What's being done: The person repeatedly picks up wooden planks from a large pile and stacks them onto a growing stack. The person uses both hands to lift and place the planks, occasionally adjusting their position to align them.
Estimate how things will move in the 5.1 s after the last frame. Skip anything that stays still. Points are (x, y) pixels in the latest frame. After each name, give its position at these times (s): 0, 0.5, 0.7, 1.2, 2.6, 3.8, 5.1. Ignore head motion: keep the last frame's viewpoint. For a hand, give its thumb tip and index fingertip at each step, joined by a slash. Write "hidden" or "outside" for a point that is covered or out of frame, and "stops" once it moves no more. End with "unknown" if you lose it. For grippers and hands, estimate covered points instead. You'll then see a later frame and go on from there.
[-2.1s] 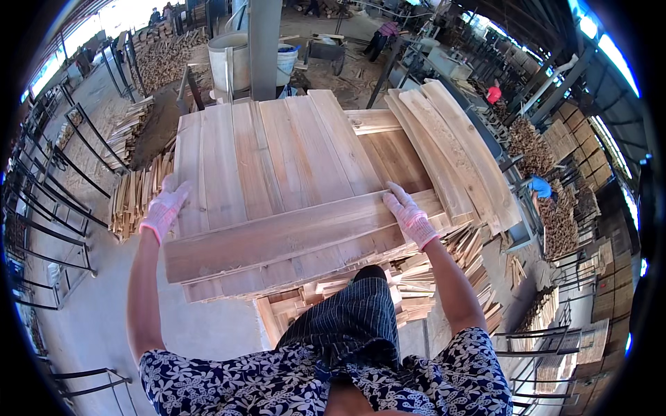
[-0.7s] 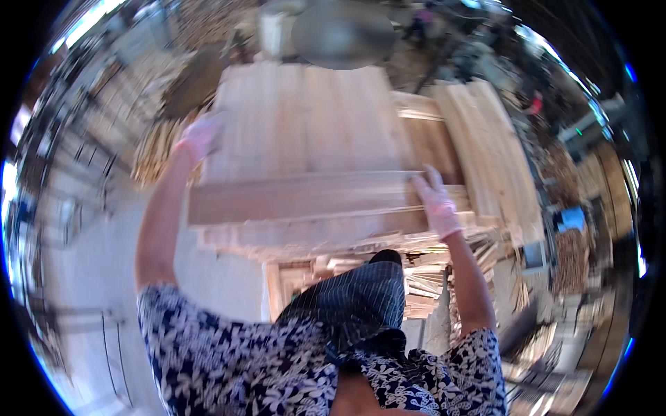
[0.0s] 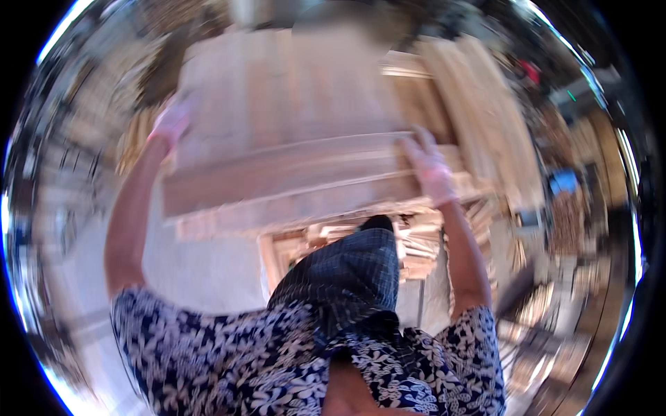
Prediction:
bundle of wide brownish planks: (286, 172) (306, 180) stops
bundle of pale wooden planks: (502, 104) (502, 104) (512, 106) (518, 111) (282, 53) (302, 56) (287, 51)
left hand: (190, 100)/(197, 92) (250, 91)/(240, 68) (255, 99)/(245, 75) (237, 103)/(232, 77) (260, 77)/(260, 38) (228, 36)/(220, 15) (461, 106)/(440, 104)
right hand: (410, 158)/(403, 135) (500, 136)/(522, 117) (506, 146)/(523, 128) (513, 140)/(524, 120) (337, 71)/(310, 40) (463, 58)/(463, 43) (510, 127)/(514, 129)

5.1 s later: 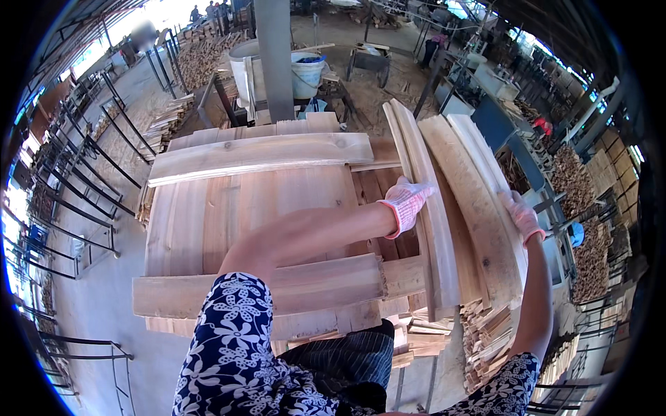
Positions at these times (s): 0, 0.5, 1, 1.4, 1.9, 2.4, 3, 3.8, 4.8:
bundle of long wooden planks: (427, 203) (297, 199) (193, 233) (193, 237) (181, 235) (167, 250) (174, 237) (155, 239) (155, 239)
bundle of narrow pale planks: (491, 182) (487, 174) (401, 177) (278, 221) (279, 223) (231, 230) (198, 235) (185, 238) (185, 238)
pale knotted wooden plank: hidden hidden hidden hidden hidden hidden hidden (494, 212) (350, 192)
left hand: (435, 188)/(415, 188) (303, 171)/(299, 157) (213, 201)/(192, 173) (220, 197)/(199, 166) (206, 198)/(188, 174) (190, 214)/(175, 189) (173, 197)/(175, 188) (147, 199)/(144, 188) (159, 200)/(154, 193)
right hand: (502, 194)/(509, 192) (498, 200)/(514, 184) (433, 165)/(446, 142) (267, 191)/(299, 151) (270, 216)/(295, 167) (221, 218)/(248, 173) (215, 215)/(229, 171) (363, 152)/(376, 118) (375, 158)/(380, 140)

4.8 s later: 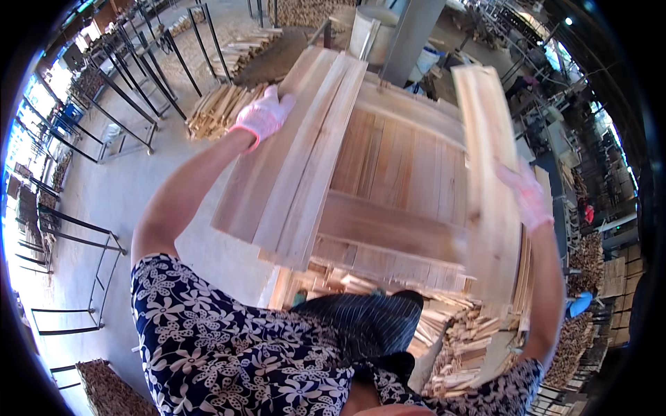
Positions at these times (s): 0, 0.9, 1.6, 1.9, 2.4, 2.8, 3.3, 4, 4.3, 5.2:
pale knotted wooden plank: (491, 187) (362, 168) stops
wide plank with dark knot: hidden hidden (535, 242) (537, 242) (524, 241) (525, 238) (447, 192) (401, 185) stops
wide pinkish wooden plank: hidden hidden hidden hidden hidden hidden (518, 232) (518, 232) (513, 237) (463, 215)
left hand: (289, 105)/(280, 97) (278, 104)/(285, 96) (298, 99)/(278, 92) (293, 108)/(281, 99) (298, 96)/(278, 93) (298, 97)/(279, 94) (305, 101)/(293, 93) (276, 102)/(280, 97) (277, 97)/(266, 90) (304, 105)/(294, 99)
right hand: (504, 172)/(505, 160) (477, 197)/(494, 187) (530, 250)/(543, 235) (524, 251)/(541, 236) (520, 262)/(530, 252) (523, 242)/(530, 229) (431, 178)/(460, 161) (472, 183)/(496, 172) (500, 216)/(522, 217) (453, 171)/(474, 171)

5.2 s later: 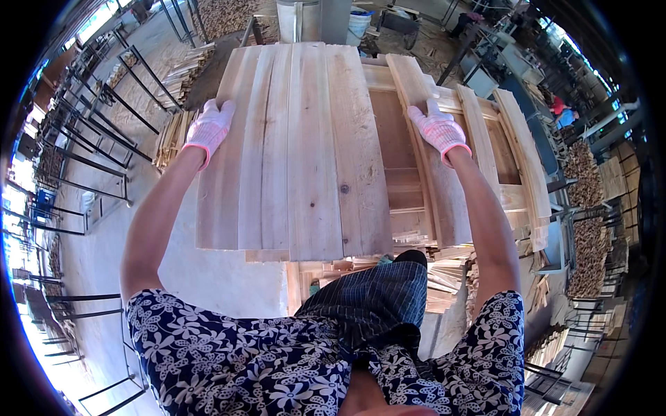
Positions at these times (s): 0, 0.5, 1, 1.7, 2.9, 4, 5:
wide pinkish wooden plank: (432, 151) (401, 153) stops
wide knotted wooden plank: (479, 140) (479, 140) (525, 135) (471, 126) (424, 147) (451, 152) (451, 152)
bundle of tan wooden planks: (526, 161) (526, 161) (526, 161) (526, 161) (526, 161) (531, 156) (469, 94)
left hand: (226, 106)/(216, 105) (205, 117)/(208, 109) (184, 114)/(180, 112) (203, 107)/(195, 102) (196, 114)/(194, 111) (184, 118)/(176, 109) (498, 58)/(470, 51)
right hand: (405, 110)/(427, 102) (426, 108)/(439, 91) (506, 138)/(522, 119) (454, 115)/(469, 103) (428, 111)/(417, 118) (522, 181)/(538, 161) (495, 150)/(495, 127)

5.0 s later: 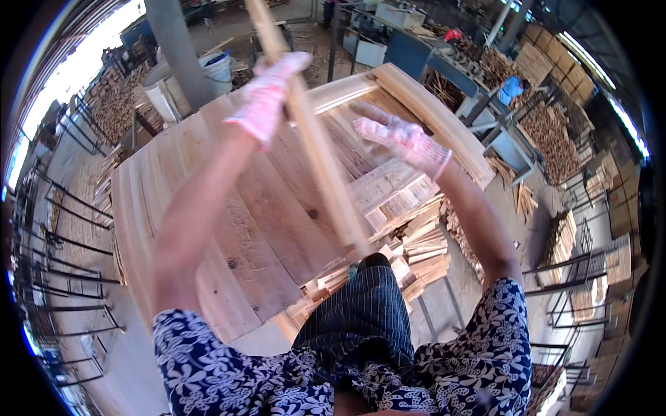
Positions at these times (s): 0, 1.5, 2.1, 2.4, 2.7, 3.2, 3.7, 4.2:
bundle of tan wooden planks: (302, 114) (131, 318) (188, 379) (230, 366) (230, 362) (228, 344) (236, 342) (235, 363)
bundle of light wooden planks: (437, 120) (201, 162) (205, 179) (201, 179) (185, 141) (166, 149) (165, 149) (192, 129)
left hand: (312, 59)/(297, 64) (110, 298)/(97, 256) (194, 382)/(178, 362) (235, 363)/(242, 339) (255, 349)/(273, 325) (263, 332)/(279, 318) (262, 332)/(280, 320) (253, 349)/(271, 329)
right hand: (367, 141)/(364, 114) (259, 177)/(229, 133) (256, 182)/(223, 146) (237, 184)/(212, 149) (226, 149)/(199, 115) (198, 148)/(174, 130) (194, 148)/(172, 132) (279, 132)/(268, 104)

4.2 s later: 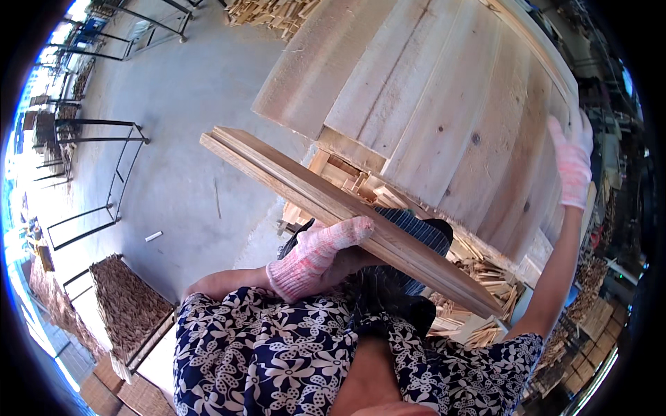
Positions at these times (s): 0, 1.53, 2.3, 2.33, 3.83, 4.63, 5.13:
bundle of tan wooden planks: (349, 218) (379, 227) (411, 97) (413, 94) (458, 148) (466, 147) (456, 156)
thin pale wooden plank: (584, 237) (584, 237) (584, 237) (584, 237) (579, 237) (558, 214) (558, 214)
left hand: (367, 217)/(385, 210) (359, 201)/(385, 196) (408, 199)/(415, 158) (407, 211)/(415, 166) (407, 87)/(418, 57) (413, 105)/(431, 68) (394, 106)/(421, 70)
right hand: (548, 116)/(563, 95) (547, 139)/(570, 125) (497, 207)/(507, 153) (494, 204)/(503, 154) (567, 257)/(574, 249) (536, 138)/(554, 118) (534, 131)/(552, 106)

